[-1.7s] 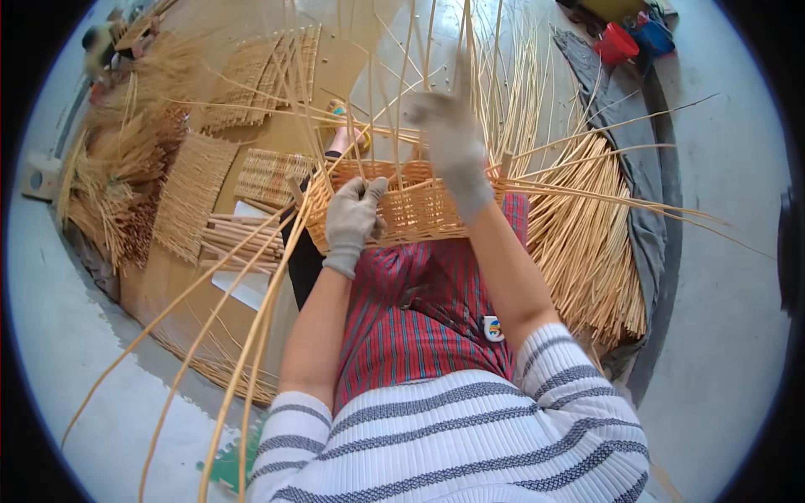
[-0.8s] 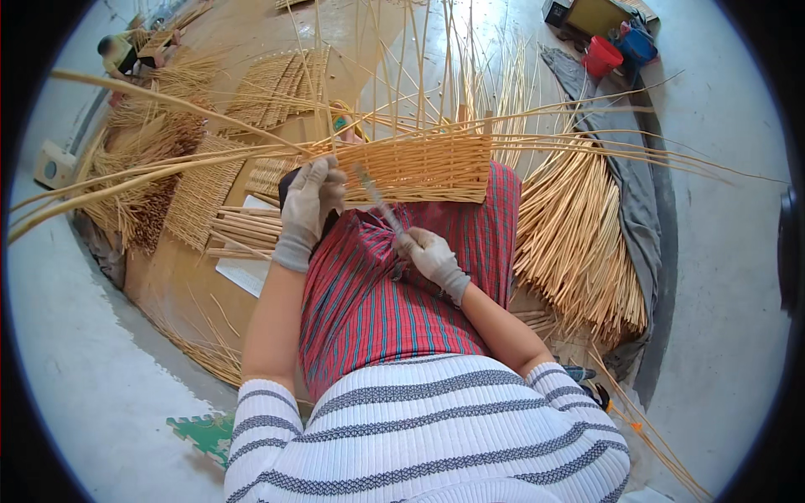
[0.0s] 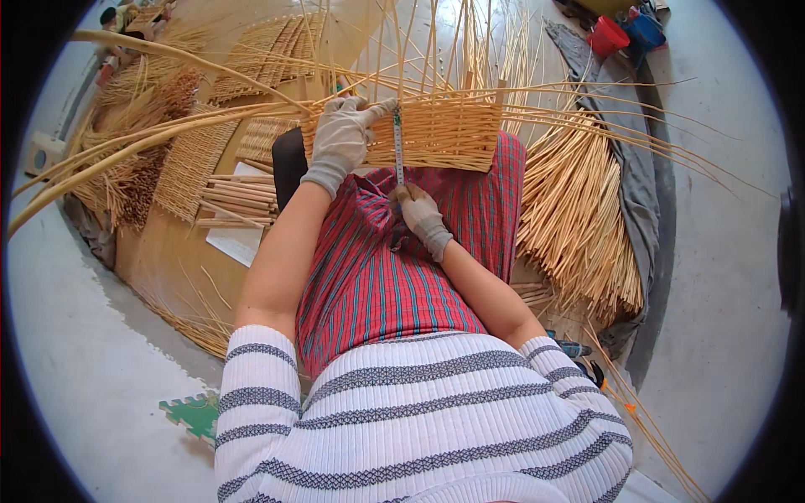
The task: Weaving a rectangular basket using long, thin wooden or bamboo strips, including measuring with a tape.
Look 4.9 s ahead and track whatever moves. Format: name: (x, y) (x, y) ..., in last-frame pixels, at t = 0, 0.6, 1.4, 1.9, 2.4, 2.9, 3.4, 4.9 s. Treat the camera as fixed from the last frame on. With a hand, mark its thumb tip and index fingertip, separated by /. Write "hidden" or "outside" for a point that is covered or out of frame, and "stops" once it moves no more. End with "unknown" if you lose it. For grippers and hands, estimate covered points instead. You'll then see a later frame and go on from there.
rectangular wicker basket: (409, 133) (405, 135) (394, 140) (394, 140) (395, 139) (394, 143) (396, 141) (406, 140)
small tape measure: (404, 211) (433, 234) (475, 267) stops
left hand: (364, 131)/(389, 105) (362, 145)/(372, 110) (400, 198)/(402, 187) (373, 187)/(378, 178) (428, 167)/(434, 162) (437, 111)/(433, 123) (418, 123)/(413, 119) (303, 156)/(305, 129)
right hand: (398, 188)/(394, 198) (446, 264)/(452, 255) (399, 184)/(390, 181) (428, 143)/(425, 132) (502, 100)/(503, 88) (480, 61)/(495, 30) (451, 151)/(440, 147) (333, 102)/(340, 84)

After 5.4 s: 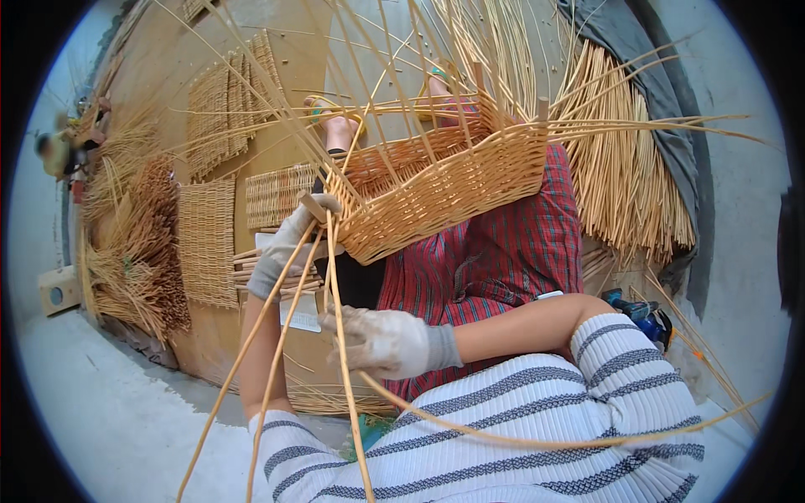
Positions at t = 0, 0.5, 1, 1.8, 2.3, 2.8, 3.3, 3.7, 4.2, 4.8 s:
left hand: (342, 248)/(340, 208) (361, 247)/(345, 219) (350, 226)/(320, 201) (374, 189)/(370, 190) (361, 174)/(362, 187) (380, 167)/(356, 155) (370, 161)/(383, 167) (377, 162)/(377, 163) (378, 164)/(380, 161) (426, 145)/(426, 171)
right hand: (358, 371)/(337, 355) (443, 259)/(433, 256) (455, 146)/(458, 137) (347, 139)/(333, 126) (338, 87)/(323, 36) (496, 138)/(487, 127) (466, 184)/(455, 181) (501, 131)/(488, 124) (503, 137)/(496, 129) (462, 66)/(482, 16)

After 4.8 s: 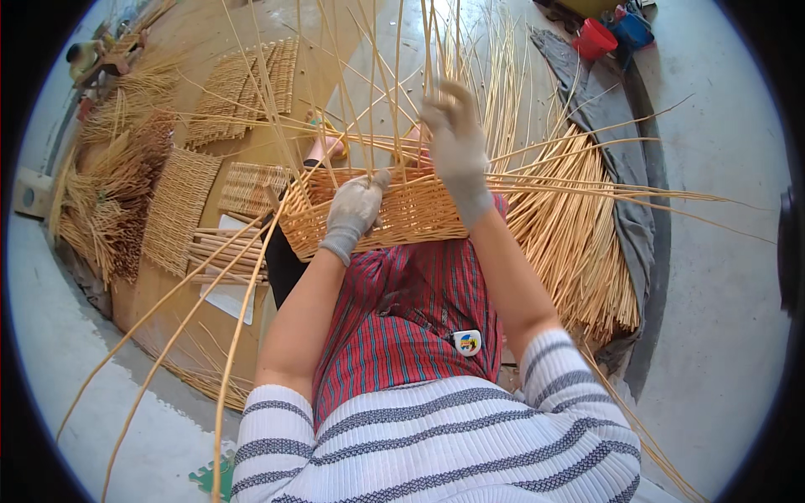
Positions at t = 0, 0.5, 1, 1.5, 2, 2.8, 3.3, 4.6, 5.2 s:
rectangular wicker basket: (384, 211) (387, 209) (380, 208) (388, 208) (381, 206) (375, 209) (380, 203) (364, 202) (377, 201)
loose thin wicker strip: hidden hidden hidden hidden hidden (169, 365) (271, 340) (419, 82) (491, 123)
left hand: (384, 173)/(379, 196) (380, 151)/(373, 144) (450, 163)/(443, 176) (454, 213)/(467, 160) (422, 188)/(418, 165) (268, 237)/(264, 237) (282, 191)/(266, 183) (309, 204)/(280, 192) (362, 186)/(357, 190)
right hand: (426, 111)/(453, 73) (523, 186)/(535, 176) (550, 123)/(562, 106) (538, 146)/(548, 127) (474, 143)/(484, 127) (345, 219)/(339, 203) (314, 329)/(322, 320) (396, 152)/(421, 109) (384, 179)/(412, 148)

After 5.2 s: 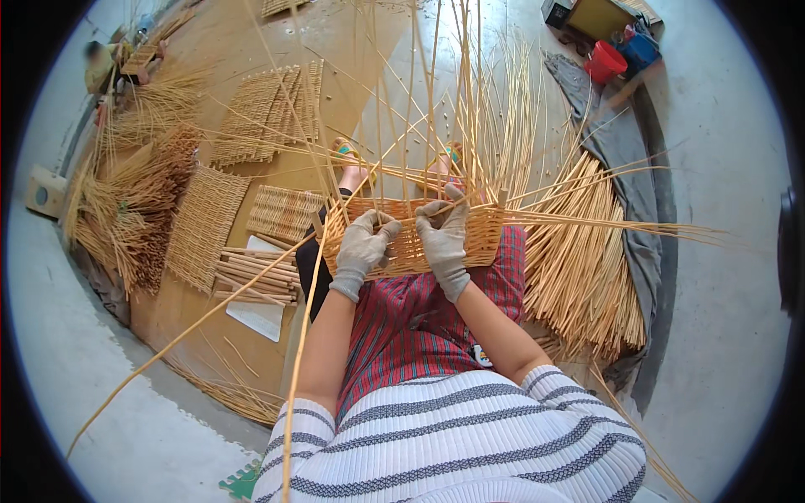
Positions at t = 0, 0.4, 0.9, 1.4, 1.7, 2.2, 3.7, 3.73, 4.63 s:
loose thin wicker strip: (516, 170) (354, 97) (317, 133) (465, 279) (483, 315) (457, 344) stops
left hand: (397, 222)/(392, 225) (396, 224)/(389, 226) (391, 235)/(383, 225) (394, 207)/(391, 226) (400, 220)/(396, 222) (336, 262)/(319, 235) (345, 239)/(333, 231) (348, 229)/(338, 223) (274, 254)/(285, 243)
right hand: (418, 215)/(444, 188) (404, 206)/(403, 168) (335, 209)/(328, 207) (458, 276)/(452, 273) (460, 299)/(444, 305) (325, 173)/(348, 154) (416, 200)/(400, 217) (421, 203)/(405, 217) (338, 314)/(326, 297)

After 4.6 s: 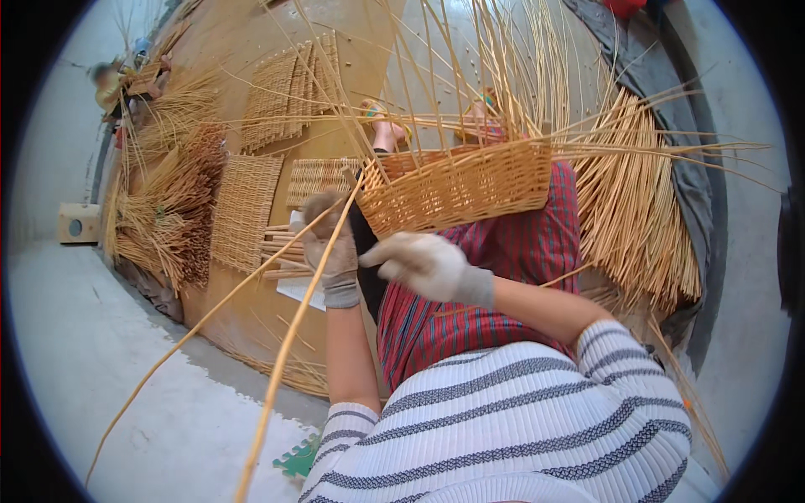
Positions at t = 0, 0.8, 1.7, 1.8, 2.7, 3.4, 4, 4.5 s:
rectangular wicker basket: (453, 186) (453, 186) (454, 192) (452, 189) (471, 194) (472, 178) stops
small tape measure: (541, 308) (541, 308) (541, 308) (541, 308) hidden (479, 259) (478, 263) (461, 279)
left hand: (311, 222)/(321, 209) (334, 181)/(349, 171) (379, 183)/(370, 196) (377, 183)/(369, 189) (530, 283)/(530, 268) (433, 174)/(446, 153) (441, 174)/(456, 151) (414, 174)/(402, 140)
right hand: (383, 274)/(369, 258) (479, 151)/(467, 167) (313, 74)/(299, 23) (374, 103)/(370, 46) (539, 302)/(550, 291) (471, 231)/(466, 240) (469, 232)/(467, 240) (452, 253)/(448, 258)

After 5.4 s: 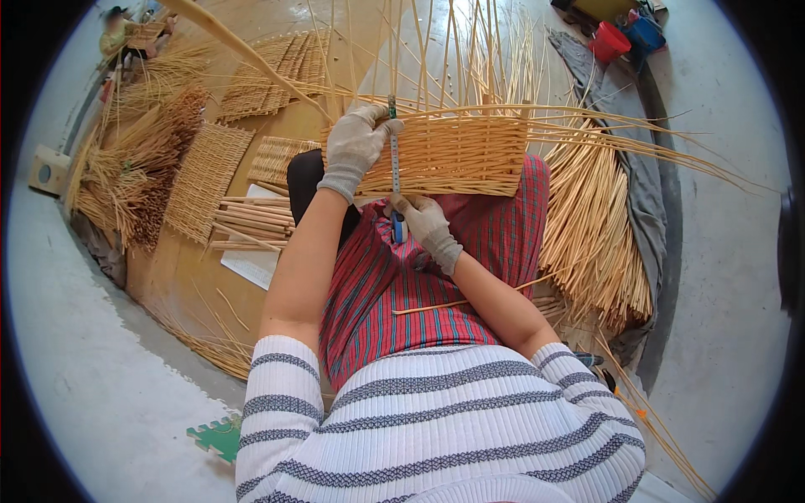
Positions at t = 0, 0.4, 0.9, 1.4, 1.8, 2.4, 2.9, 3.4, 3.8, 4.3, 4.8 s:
small tape measure: (399, 229) (399, 240) (400, 237) (399, 236) (397, 232) (398, 234) (397, 235) (397, 236) (399, 237) (451, 261) (510, 288)
loose thin wicker strip: (463, 302) (463, 302) (463, 302) (463, 302) (463, 302) (463, 302) (463, 302) (463, 302) (463, 302) (463, 302) (539, 208)
left hand: (399, 125)/(388, 116) (396, 119)/(387, 112) (396, 119)/(385, 111) (401, 120)/(388, 114) (401, 121)/(389, 112) (398, 130)/(387, 115) (397, 130)/(386, 116) (389, 136)/(381, 122) (391, 135)/(383, 125) (406, 167)/(397, 148) (418, 209)/(439, 201)
right hand: (392, 197)/(390, 211) (393, 211)/(389, 223) (395, 207)/(392, 220) (395, 205)/(393, 217) (393, 200)/(392, 214) (392, 205)/(391, 212) (391, 205)/(391, 212) (388, 208)/(387, 217) (389, 210)/(389, 218) (474, 306)/(476, 306) (552, 203)/(548, 187)

